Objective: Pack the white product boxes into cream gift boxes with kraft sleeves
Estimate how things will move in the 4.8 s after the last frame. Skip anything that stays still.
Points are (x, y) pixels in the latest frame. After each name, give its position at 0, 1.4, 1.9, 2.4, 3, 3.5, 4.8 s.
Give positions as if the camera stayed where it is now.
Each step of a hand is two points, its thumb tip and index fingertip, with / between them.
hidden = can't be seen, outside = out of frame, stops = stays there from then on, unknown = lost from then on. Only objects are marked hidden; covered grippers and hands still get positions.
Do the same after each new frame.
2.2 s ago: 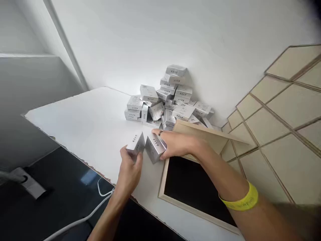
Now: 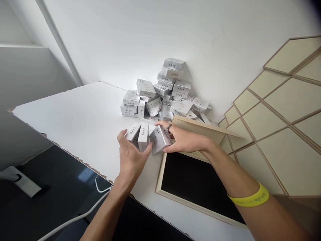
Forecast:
white product box: (132, 134) (142, 136) (141, 143) hidden hidden hidden hidden
white product box: (143, 137) (146, 142) (146, 151) (138, 141) (136, 138) (136, 139) (129, 140)
white product box: (160, 139) (151, 151) (152, 160) (138, 135) (137, 133) (136, 133) (135, 130)
left hand: (150, 142)/(127, 131) (156, 156)/(135, 137) (157, 165)/(139, 145) (136, 130)/(117, 131) (146, 141)/(123, 128) (142, 144)/(121, 128) (138, 147)/(122, 132)
right hand: (165, 152)/(155, 124) (156, 158)/(152, 124) (157, 177)/(148, 129) (171, 149)/(168, 124) (179, 150)/(175, 137) (181, 150)/(175, 138) (126, 137)/(144, 123)

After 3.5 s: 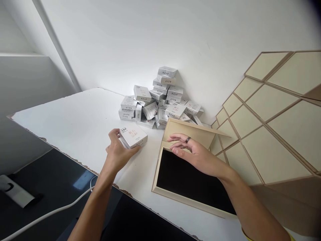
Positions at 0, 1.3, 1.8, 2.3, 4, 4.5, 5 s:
white product box: (133, 141) (126, 142) (112, 142) (116, 143) stops
white product box: (133, 135) (132, 132) (115, 135) stops
white product box: (167, 80) (167, 80) (167, 80) hidden (154, 80) (145, 78) (135, 76)
white product box: (168, 72) (168, 72) (168, 72) (168, 72) (164, 71) (152, 69) (140, 66)
left hand: (139, 145)/(119, 130) (135, 148)/(120, 135) (128, 150)/(103, 133) (134, 156)/(103, 143) unknown
right hand: (173, 147)/(169, 138) (124, 138)/(140, 125) (118, 149)/(119, 131) (150, 96)/(152, 91) (164, 86)/(158, 77) unknown

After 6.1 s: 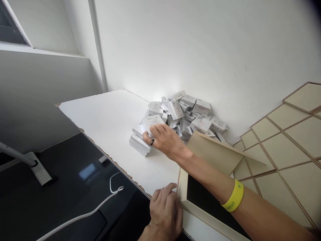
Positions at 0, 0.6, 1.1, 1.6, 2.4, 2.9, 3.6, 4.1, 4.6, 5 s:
white product box: (153, 124) (168, 123) (175, 119) stops
white product box: hidden (202, 124) (202, 124) (202, 124) (200, 124) (199, 124) (166, 132) stops
right hand: (160, 131)/(147, 134) (177, 130)/(171, 123) (167, 132)/(169, 128) (160, 145)/(162, 129) (192, 127)/(201, 117) (198, 126)/(203, 124) (163, 144)/(167, 132) (210, 100)/(207, 109) unknown

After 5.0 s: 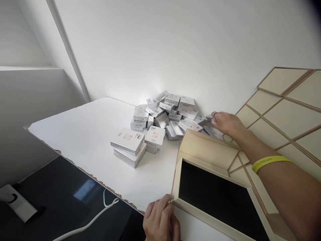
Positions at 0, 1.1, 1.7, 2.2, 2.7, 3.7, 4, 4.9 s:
white product box: (129, 153) (129, 153) (129, 153) (125, 158) (148, 177) (187, 189) (187, 189) (195, 204)
white product box: (127, 141) (127, 141) (127, 141) (122, 146) (152, 165) (222, 190) (212, 188) (235, 204)
white product box: (211, 119) (152, 134) (156, 133) stops
cream gift box with black lining: (217, 194) (217, 194) (217, 194) (217, 194) (217, 194) (217, 194) (217, 194) (210, 198)
left hand: (166, 210)/(174, 209) (167, 212)/(175, 210) (167, 212)/(175, 210) (167, 212)/(174, 209) (167, 233)/(176, 232) (172, 219)/(170, 207) (186, 205)/(172, 180) (206, 225)/(196, 188)
right hand: (207, 118)/(209, 116) (153, 147)/(161, 126) (123, 153)/(132, 126) (125, 162)/(128, 138) (157, 188)/(158, 160) (219, 205)/(216, 174) (212, 205)/(207, 176) (229, 217)/(232, 181)

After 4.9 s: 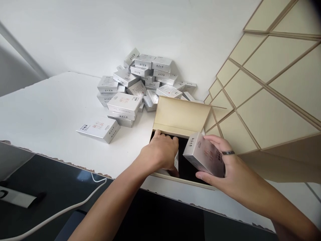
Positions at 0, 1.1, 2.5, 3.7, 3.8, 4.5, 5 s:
white product box: (99, 134) (99, 134) (99, 134) (87, 134) (86, 135) (87, 147) (132, 154)
white product box: (98, 128) (98, 128) (98, 128) (85, 129) (84, 130) (95, 136) (154, 170)
white product box: (204, 155) (207, 149) (158, 161) (174, 154) stops
left hand: (178, 177)/(172, 150) (186, 196)/(188, 164) (156, 176)/(143, 153) (157, 181)/(153, 162) (158, 182)/(156, 164) (151, 184)/(142, 168) unknown
right hand: (197, 167)/(204, 137) (199, 164)/(215, 133) (158, 184)/(158, 139) (93, 142)/(90, 117) (89, 144)/(89, 117) (90, 161)/(103, 102) (153, 218)/(171, 132)

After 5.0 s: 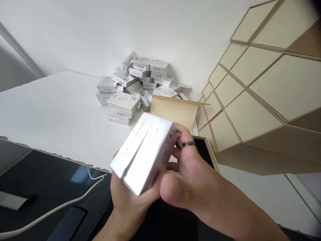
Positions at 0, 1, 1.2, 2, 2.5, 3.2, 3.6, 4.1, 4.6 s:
white product box: (131, 145) (169, 161) (177, 154) (186, 157) hidden hidden hidden hidden hidden
white product box: (150, 155) (197, 168) (200, 160) (203, 156) (191, 162) (189, 164) stops
white product box: (169, 148) (169, 148) (169, 148) (163, 157) stops
right hand: (149, 189)/(166, 126) (202, 173)/(193, 150) (212, 172)/(212, 164) (215, 167)/(207, 156) (191, 180)/(183, 151) (194, 179)/(179, 156) (195, 177)/(193, 171) stops

